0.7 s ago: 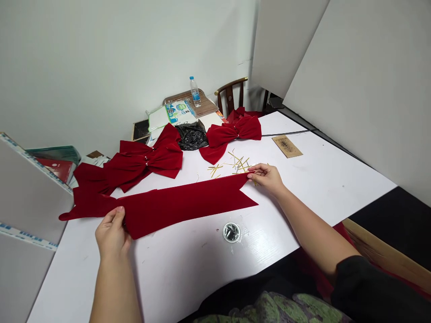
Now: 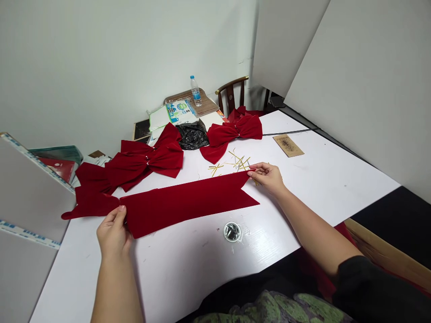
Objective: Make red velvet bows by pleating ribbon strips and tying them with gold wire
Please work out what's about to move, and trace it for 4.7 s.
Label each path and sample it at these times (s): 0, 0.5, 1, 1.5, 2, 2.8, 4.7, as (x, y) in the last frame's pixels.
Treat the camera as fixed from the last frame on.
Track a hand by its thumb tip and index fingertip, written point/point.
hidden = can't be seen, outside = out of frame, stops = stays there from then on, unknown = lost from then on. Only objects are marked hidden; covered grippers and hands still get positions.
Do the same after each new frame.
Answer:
red velvet ribbon strip: (186, 203) (185, 203) (186, 203) (190, 207) (198, 219) outside (207, 213)
left hand: (130, 205)/(123, 207) (129, 206)/(123, 208) (126, 205)/(120, 209) (178, 193)/(181, 195) (186, 205)/(180, 207) (193, 204)/(219, 180) (133, 218)/(130, 210)
right hand: (247, 173)/(249, 168) (247, 172)/(249, 169) (248, 172)/(250, 169) (202, 207)/(198, 181) (217, 184)/(215, 190) unknown

